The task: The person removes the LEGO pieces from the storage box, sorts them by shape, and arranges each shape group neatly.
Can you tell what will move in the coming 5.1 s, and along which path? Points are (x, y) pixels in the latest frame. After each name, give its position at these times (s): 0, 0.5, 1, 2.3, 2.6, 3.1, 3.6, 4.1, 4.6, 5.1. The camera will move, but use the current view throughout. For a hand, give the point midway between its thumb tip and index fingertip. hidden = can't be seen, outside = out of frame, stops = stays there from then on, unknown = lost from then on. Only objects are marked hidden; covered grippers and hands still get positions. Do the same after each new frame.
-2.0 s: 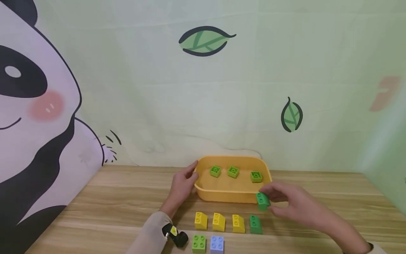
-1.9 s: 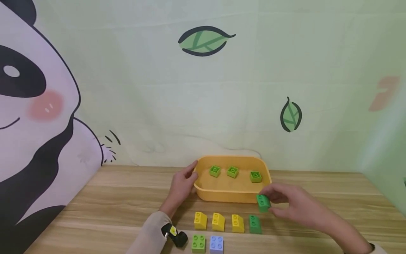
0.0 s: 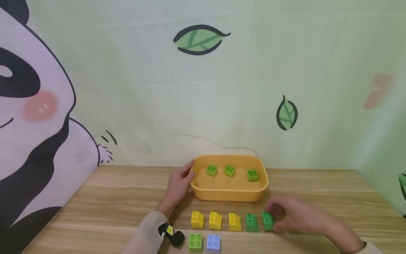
lime green square brick: (252, 175) (252, 175) (252, 175) (252, 175) (252, 175) (252, 175) (252, 175) (252, 175) (252, 175) (249, 167)
right hand: (262, 215) (262, 217) (261, 217) (257, 193) (249, 180) (246, 170) (242, 169) (242, 170) (242, 173) (241, 164)

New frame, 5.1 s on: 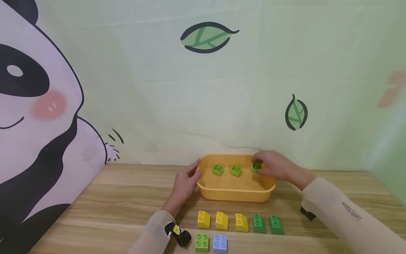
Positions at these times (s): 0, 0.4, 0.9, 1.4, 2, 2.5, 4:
lime green square brick: (256, 167) (255, 166) (256, 171) (256, 178) (256, 186) (252, 194) (247, 211)
right hand: (247, 164) (247, 162) (249, 167) (249, 173) (247, 182) (245, 189) (238, 205)

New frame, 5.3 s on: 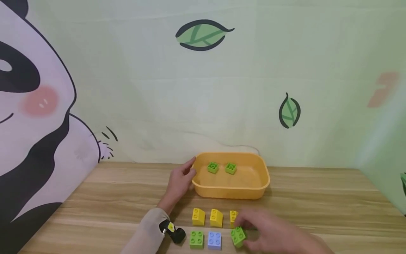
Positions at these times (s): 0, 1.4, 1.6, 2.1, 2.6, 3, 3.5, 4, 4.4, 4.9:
right hand: (233, 229) (230, 235) (231, 235) (232, 227) (235, 180) (233, 163) (228, 163) stops

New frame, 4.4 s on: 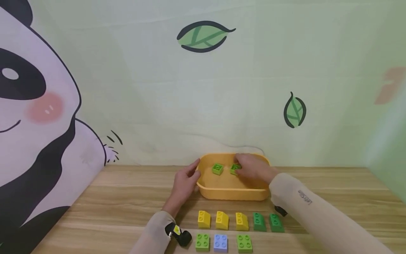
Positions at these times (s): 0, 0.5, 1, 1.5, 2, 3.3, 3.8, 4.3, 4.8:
lime green square brick: (235, 169) (238, 169) (241, 169) (247, 173) (254, 182) (263, 201) (262, 207) (262, 223) (263, 234)
right hand: (230, 165) (230, 166) (234, 165) (239, 170) (247, 179) (254, 196) (254, 202) (255, 217) (257, 228)

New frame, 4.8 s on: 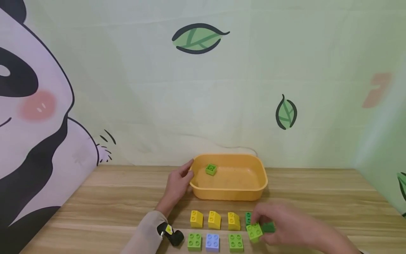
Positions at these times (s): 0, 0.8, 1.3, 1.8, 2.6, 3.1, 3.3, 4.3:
lime green square brick: (254, 232) (254, 245) stops
right hand: (249, 227) (246, 240) (243, 241) (244, 239) (245, 238) (245, 229) (244, 221) (227, 176)

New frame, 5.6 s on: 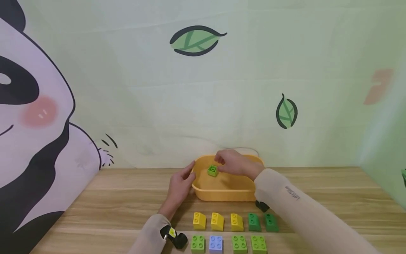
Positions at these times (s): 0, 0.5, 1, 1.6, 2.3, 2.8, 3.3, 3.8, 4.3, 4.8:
lime green square brick: (213, 171) (213, 171) (212, 171) (213, 173) (225, 168) (245, 175) (258, 190) (263, 207) (270, 218) (272, 226)
right hand: (213, 162) (209, 165) (209, 166) (209, 170) (218, 165) (236, 170) (248, 186) (253, 201) (261, 212) (265, 219)

